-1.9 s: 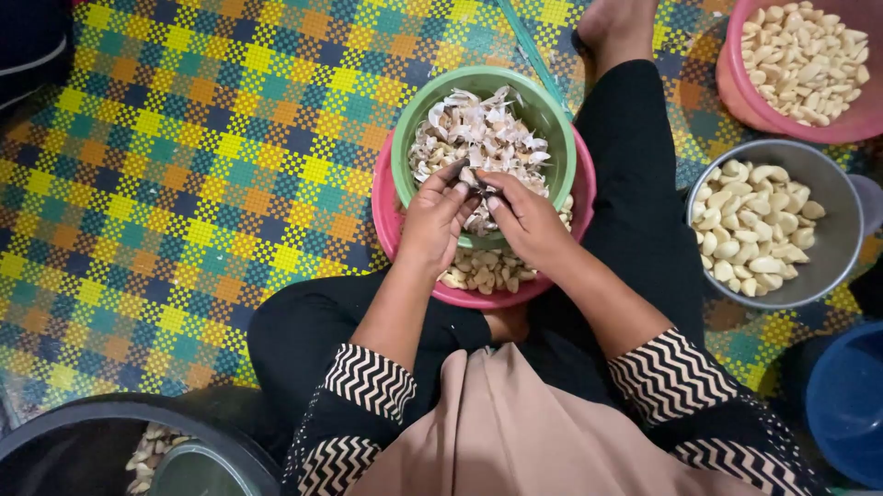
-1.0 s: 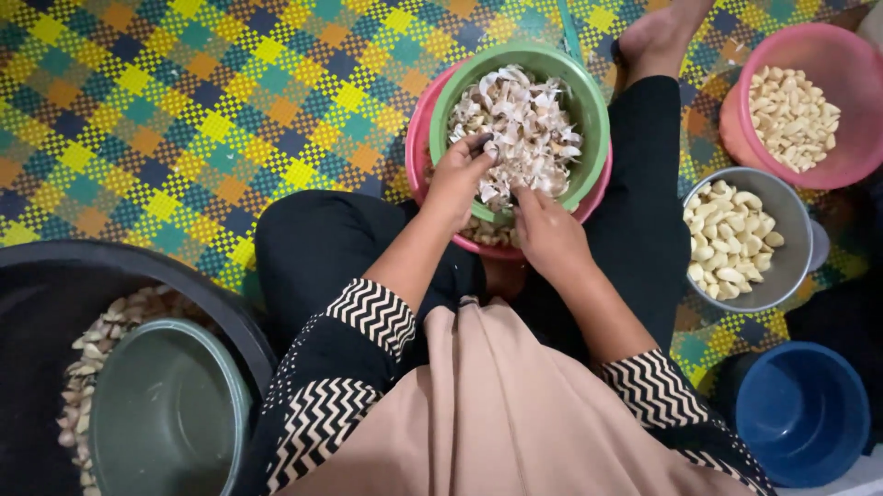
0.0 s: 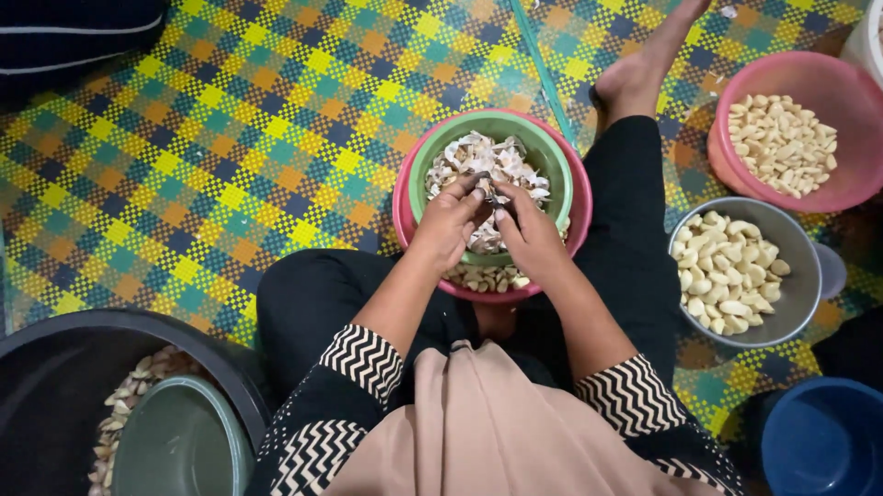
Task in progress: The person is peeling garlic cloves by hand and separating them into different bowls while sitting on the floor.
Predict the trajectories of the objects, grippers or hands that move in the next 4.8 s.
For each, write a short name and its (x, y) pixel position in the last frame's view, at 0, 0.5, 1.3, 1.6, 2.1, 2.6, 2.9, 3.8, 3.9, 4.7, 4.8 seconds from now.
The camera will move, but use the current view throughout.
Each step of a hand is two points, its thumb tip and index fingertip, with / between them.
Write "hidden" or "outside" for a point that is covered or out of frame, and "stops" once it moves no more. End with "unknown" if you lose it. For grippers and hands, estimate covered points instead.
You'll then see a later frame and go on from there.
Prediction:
small knife with a dark and red handle: (494, 200) (498, 199) (504, 198) (498, 196) (501, 198) (512, 197) (511, 195) (505, 197) stops
right hand: (498, 214)/(495, 183) (501, 214)/(497, 187) (509, 211)/(503, 183) (502, 210)/(498, 182) (505, 209)/(497, 184) (520, 202)/(504, 186) (517, 200)/(504, 184) (509, 208)/(498, 189) (506, 214)/(497, 194) stops

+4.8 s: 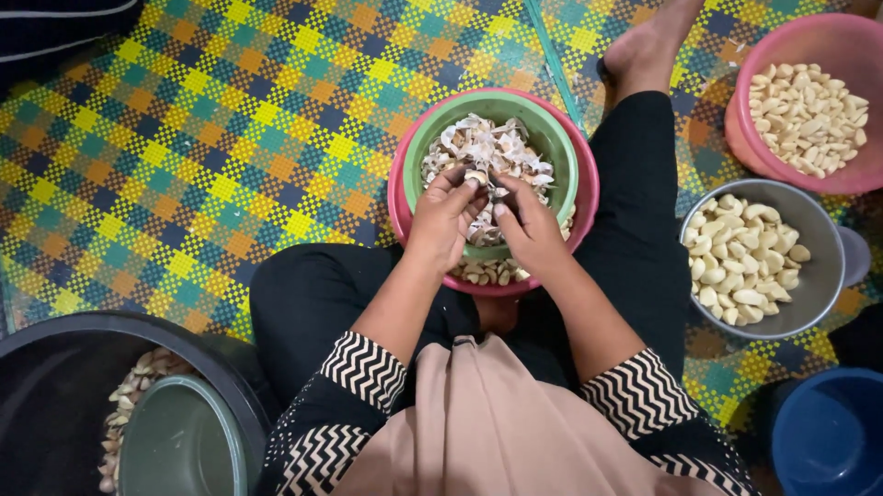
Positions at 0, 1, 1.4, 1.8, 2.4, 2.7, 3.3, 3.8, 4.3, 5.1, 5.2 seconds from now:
small knife with a dark and red handle: (499, 194) (508, 186) (520, 188) (503, 198) (507, 194) (504, 196) (505, 195) (507, 195) (519, 186) (771, 227) (779, 250)
left hand: (472, 184)/(467, 170) (484, 192)/(480, 179) (481, 192)/(478, 168) (489, 202)/(480, 163) (481, 194)/(479, 168) (485, 194)/(480, 168) (486, 192)/(483, 168) (486, 192)/(484, 169) (481, 193)/(481, 167) (494, 165)/(499, 124) (521, 160)/(528, 124)
right hand: (499, 208)/(494, 175) (512, 196)/(504, 174) (522, 200)/(512, 176) (509, 207)/(501, 181) (517, 201)/(504, 184) (515, 202)/(502, 183) (514, 200)/(499, 181) (516, 202)/(503, 182) (529, 194)/(514, 175) (751, 227)/(779, 202) (752, 244)/(803, 229)

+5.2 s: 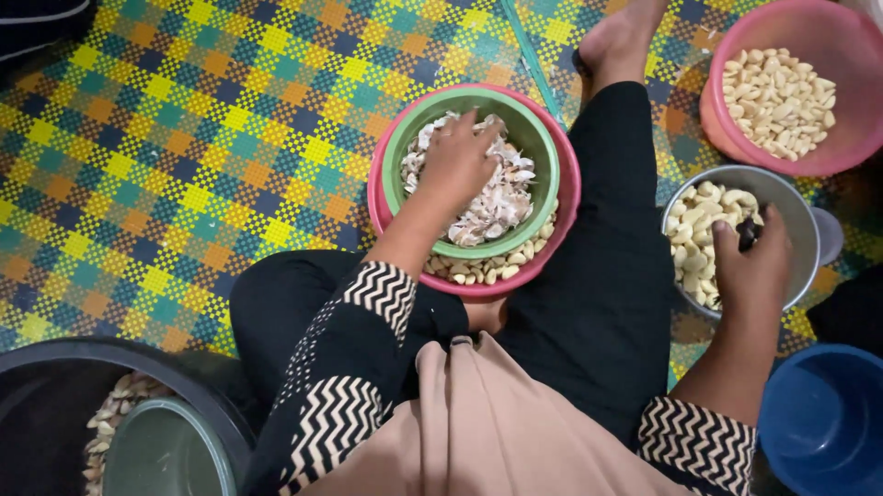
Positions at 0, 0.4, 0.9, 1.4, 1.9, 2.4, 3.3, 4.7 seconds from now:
small knife with a dark and red handle: (748, 233) (652, 201) (595, 188) (590, 185) (593, 178) (607, 152) (491, 190) (490, 192)
left hand: (497, 158)/(501, 122) (487, 230)/(493, 219) (432, 168)/(442, 158) (446, 184)/(447, 163) (458, 191)/(457, 181) (468, 178)/(461, 168) (472, 184)/(470, 171) (467, 184)/(466, 157)
right hand: (722, 228)/(768, 211) (629, 175)/(642, 136) (586, 160)/(591, 138) (578, 160)/(580, 138) (577, 158)/(579, 138) (597, 143)/(610, 120) (502, 200)/(493, 167) (503, 198)/(485, 178)

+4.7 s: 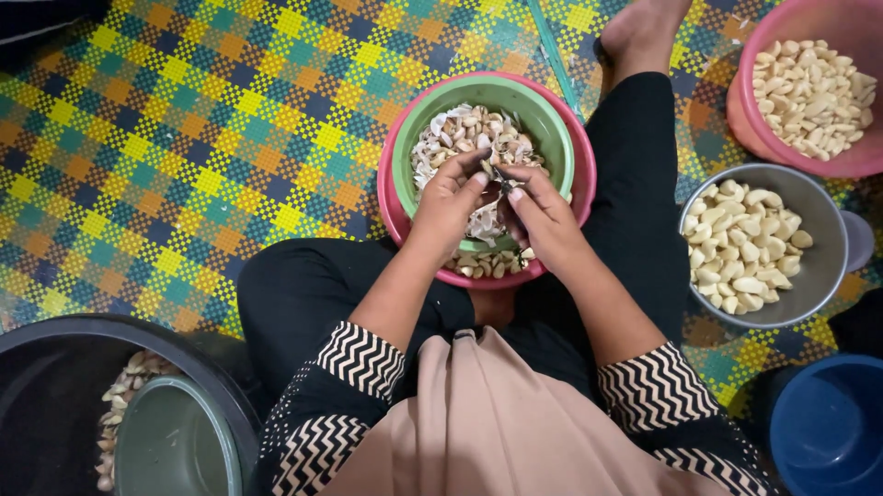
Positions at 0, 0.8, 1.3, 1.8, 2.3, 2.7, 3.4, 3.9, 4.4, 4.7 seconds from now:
small knife with a dark and red handle: (509, 185) (506, 194) (511, 191) (507, 192) (502, 193) (520, 183) (738, 182) (692, 139) (527, 172) (506, 175)
left hand: (486, 176)/(486, 148) (484, 183)/(487, 166) (478, 177)/(480, 160) (474, 173)/(480, 162) (475, 174)/(480, 168) (479, 183)/(474, 149) (497, 169)/(509, 144) (526, 177)/(537, 168) (475, 168)/(473, 141) (463, 157)/(467, 154)
right hand: (522, 191)/(504, 170) (514, 199)/(511, 162) (523, 195)/(508, 169) (520, 199)/(505, 171) (507, 202)/(501, 170) (525, 194)/(513, 173) (722, 193)/(740, 164) (697, 152)/(691, 118) (535, 161)/(522, 145) (514, 180)/(504, 147)

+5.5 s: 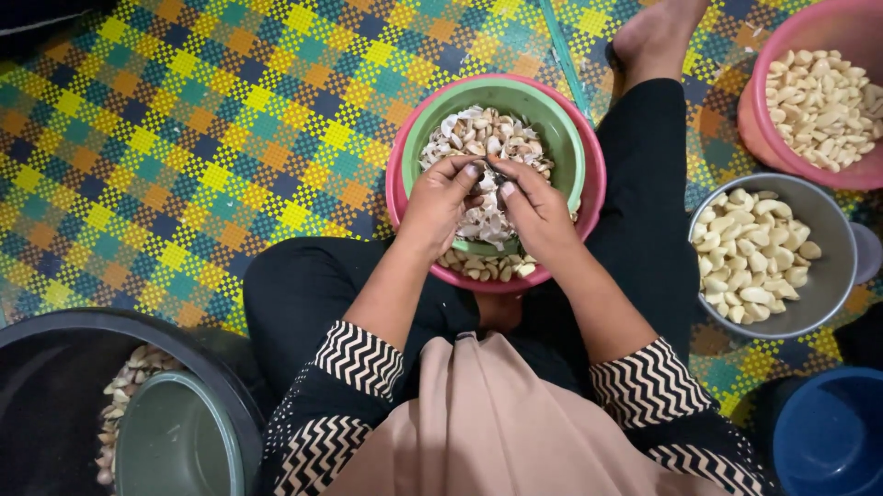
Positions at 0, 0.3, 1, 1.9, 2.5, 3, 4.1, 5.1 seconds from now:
small knife with a dark and red handle: (501, 180) (508, 171) (541, 160) (502, 193) (503, 191) (500, 185) (508, 178) (526, 173)
left hand: (475, 166)/(480, 158) (480, 170)/(485, 160) (479, 183)/(480, 158) (473, 175)/(475, 152) (475, 176)/(476, 151) (482, 177)/(476, 151) (486, 175)/(478, 148) (489, 180)/(488, 158)
right hand: (513, 185)/(496, 164) (515, 182)/(501, 157) (545, 174)/(539, 144) (510, 200)/(499, 163) (513, 196)/(498, 165) (504, 198)/(494, 168) (517, 186)/(502, 166) (527, 183)/(519, 162)

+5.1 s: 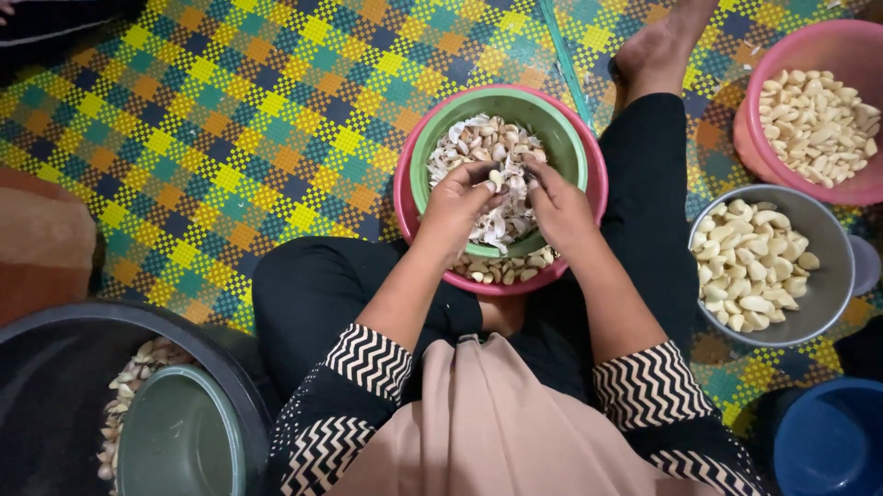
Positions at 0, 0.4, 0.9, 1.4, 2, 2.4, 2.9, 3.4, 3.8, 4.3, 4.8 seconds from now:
small knife with a dark and red handle: (530, 178) (533, 184) (508, 189) (519, 180) (532, 174) (537, 175) (514, 195) (514, 190) (533, 181) (521, 190) (524, 187)
garlic clove: (495, 179) (475, 166) (483, 166) (489, 169) (496, 173) (486, 165) (497, 171) (495, 171) (494, 171) (501, 172) (504, 177)
left hand: (494, 184)/(493, 162) (474, 175)/(470, 153) (484, 171)/(475, 160) (487, 175)/(477, 160) (495, 183)/(488, 155) (488, 179)/(482, 150) (496, 183)/(491, 152) (496, 184)/(491, 154) (491, 182)/(488, 153) (495, 186)/(493, 160) (498, 189)/(499, 163)
right hand: (531, 188)/(523, 166) (539, 193)/(527, 169) (512, 201)/(504, 168) (524, 191)/(513, 165) (534, 186)/(527, 159) (540, 186)/(534, 162) (521, 201)/(514, 171) (524, 195)/(514, 173) (545, 187)/(534, 160) (526, 195)/(520, 162) (534, 191)/(522, 171)

